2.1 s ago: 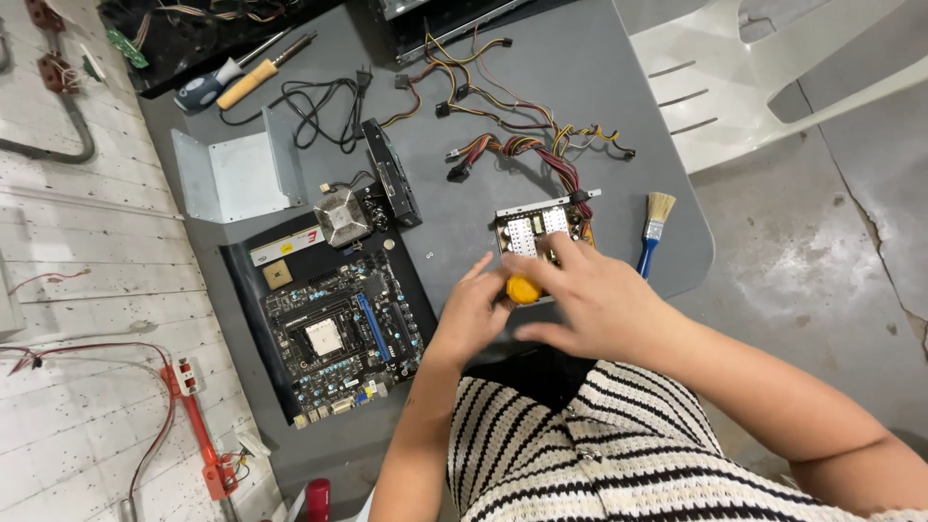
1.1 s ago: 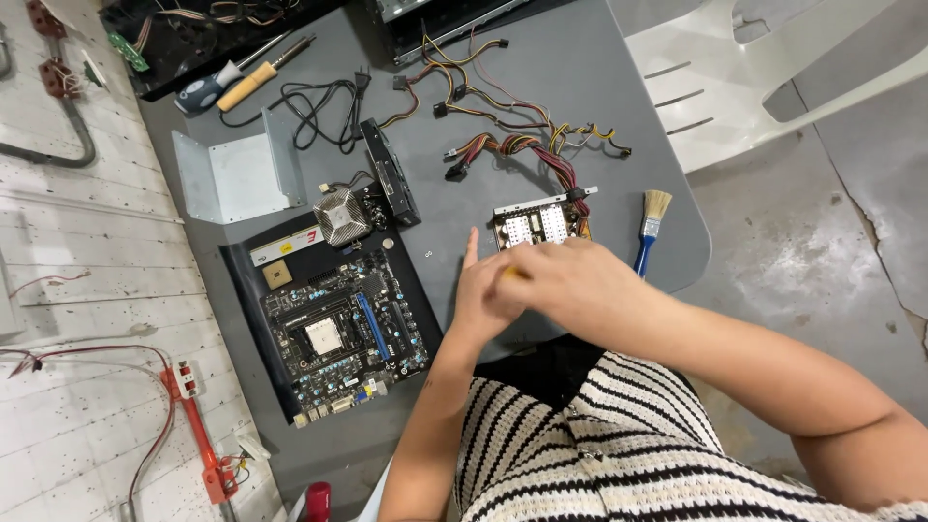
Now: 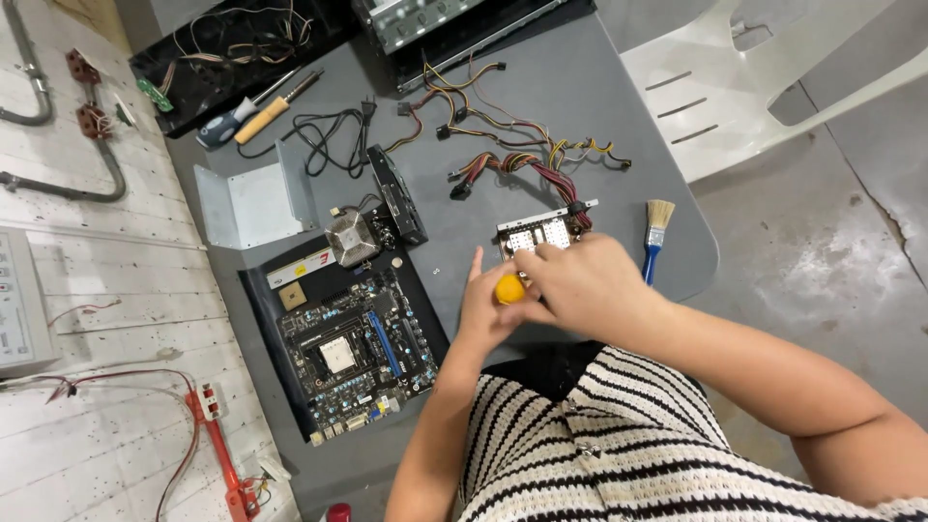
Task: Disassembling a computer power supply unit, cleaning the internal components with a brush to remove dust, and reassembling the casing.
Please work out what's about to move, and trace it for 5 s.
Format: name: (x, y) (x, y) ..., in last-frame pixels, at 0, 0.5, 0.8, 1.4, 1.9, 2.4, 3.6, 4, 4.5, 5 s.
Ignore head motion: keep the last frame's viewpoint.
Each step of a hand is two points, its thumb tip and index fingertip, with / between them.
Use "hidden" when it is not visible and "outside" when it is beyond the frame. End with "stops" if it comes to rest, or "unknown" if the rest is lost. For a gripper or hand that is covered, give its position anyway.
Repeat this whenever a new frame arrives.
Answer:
yellow-handled screwdriver: (509, 289) (529, 275) (524, 285) (536, 255) (522, 262) (517, 267) (574, 259) (587, 265) (583, 257) (574, 256)
left hand: (543, 298)/(530, 275) (551, 289)/(540, 276) (551, 287)/(538, 281) (545, 279)/(533, 273) (537, 274)/(528, 264) (533, 277)/(524, 273) (515, 299)/(514, 297) (520, 297)/(515, 294) (448, 286)/(444, 281) (452, 275)/(441, 272)
right hand: (505, 312)/(527, 267) (557, 302)/(519, 285) (537, 281)/(536, 277) (529, 285)/(501, 256) (512, 299)/(532, 243) (516, 281)/(524, 255) (587, 271)/(580, 240) (599, 279)/(593, 250) (591, 271)/(592, 228) (584, 268)/(585, 232)

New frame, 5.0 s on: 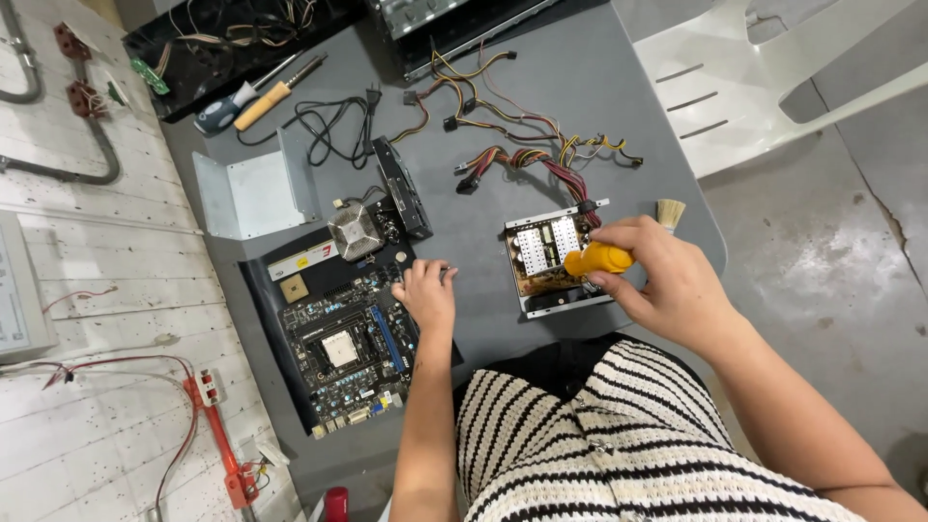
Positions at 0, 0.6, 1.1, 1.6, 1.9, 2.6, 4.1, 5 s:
yellow-handled screwdriver: (586, 261) (541, 229) (528, 227) (527, 227) (524, 219) (523, 217) hidden (512, 214)
left hand: (456, 270)/(445, 268) (493, 266)/(483, 243) (509, 249)/(509, 232) (511, 249)/(511, 231) (503, 253)/(508, 230) (500, 254)/(502, 234) (523, 220)/(509, 210) (532, 222)/(520, 228)
right hand: (596, 274)/(598, 237) (543, 238)/(542, 206) (526, 239)/(523, 209) (525, 238)/(520, 211) (522, 231)/(517, 199) (520, 230)/(519, 202) (509, 232)/(509, 220) (540, 233)/(487, 231)

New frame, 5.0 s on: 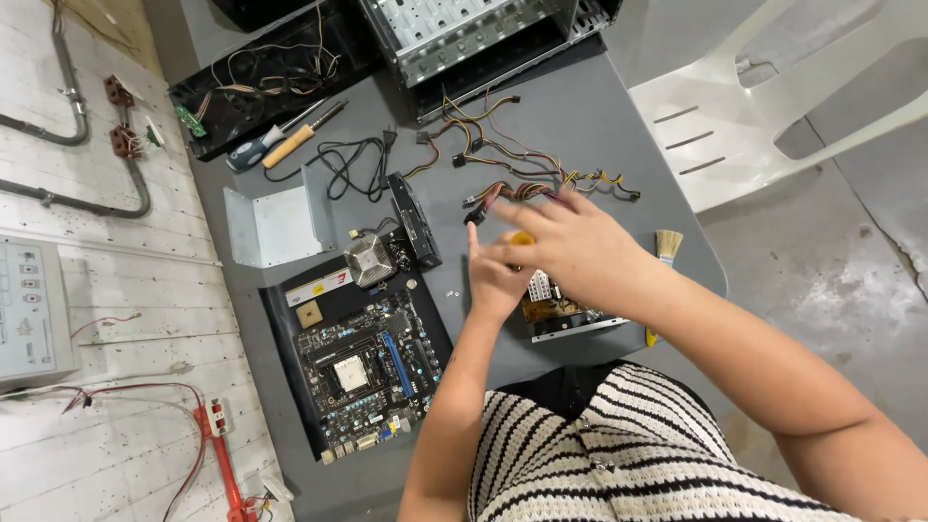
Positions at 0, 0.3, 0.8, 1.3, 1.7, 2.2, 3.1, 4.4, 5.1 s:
yellow-handled screwdriver: (519, 241) (516, 244) (511, 251) (525, 245) (515, 233) (574, 246) (670, 296) (607, 340) (587, 317)
left hand: (538, 249)/(527, 255) (546, 245)/(525, 264) (541, 248)/(530, 234) (541, 250)/(534, 236) (534, 243)/(526, 250) (496, 282)/(498, 262) (474, 293)/(472, 291) (458, 312)/(473, 298) (403, 274)/(407, 265)
right hand: (545, 257)/(495, 255) (534, 246)/(532, 241) (563, 273)/(517, 234) (541, 262)/(494, 255) (558, 261)/(529, 245) (601, 251)/(595, 223) (745, 297)/(738, 284) (678, 350)/(675, 340) (652, 322)/(648, 315)

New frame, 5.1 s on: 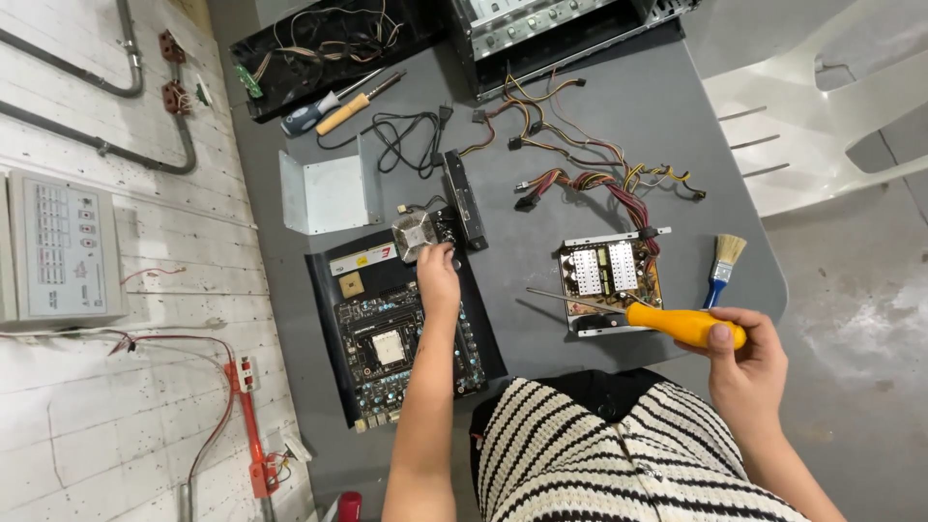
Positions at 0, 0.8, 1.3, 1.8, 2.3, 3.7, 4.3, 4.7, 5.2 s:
yellow-handled screwdriver: (645, 315) (595, 333) (595, 327) (567, 327) (538, 316) (520, 298) stops
blue-handled paintbrush: (719, 281) (719, 281) (719, 281) (719, 281) (719, 281) (737, 275) (714, 253) (703, 252) (757, 218)
open power supply unit with wires: (609, 283) (609, 283) (609, 283) (609, 283) (609, 283) (622, 286) (649, 297) (661, 301) (657, 300)
left hand: (446, 252)/(450, 243) (459, 273)/(446, 268) (457, 278)/(450, 255) (463, 266)/(453, 254) (462, 288)/(462, 277) (606, 281)/(579, 276) (627, 301)/(607, 308) (607, 305)/(606, 291) (614, 346)/(614, 286)
right hand: (719, 327)/(712, 319) (630, 353)/(643, 335) (626, 345)/(639, 330) (582, 376)/(590, 351) (550, 365)/(549, 321) (723, 319)/(734, 324) (705, 287)/(691, 289) (690, 288)/(675, 280) (722, 260)/(720, 267)

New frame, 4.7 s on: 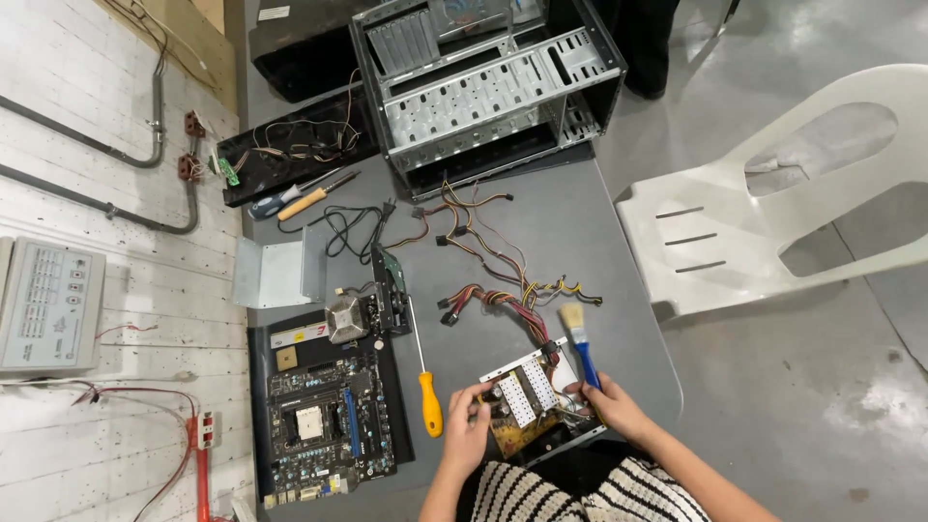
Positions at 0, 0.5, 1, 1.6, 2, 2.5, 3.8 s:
blue-handled paintbrush: (584, 355) (615, 332) (593, 279) (683, 336) (645, 349) (602, 372) (610, 361)
open power supply unit with wires: (535, 402) (540, 400) (560, 387) (595, 328) (597, 333) (600, 335) (603, 340)
left hand: (487, 402)/(492, 387) (501, 440)/(502, 382) (537, 405)/(529, 373) (581, 314)/(560, 289) (574, 306)/(563, 294) (576, 313)/(564, 299) (586, 331)/(572, 313)
right hand: (582, 387)/(574, 377) (599, 366)/(601, 371) (596, 313)/(597, 307) (689, 399)/(693, 361) (686, 389)/(661, 359) (629, 400)/(612, 379) (629, 396)/(615, 382)

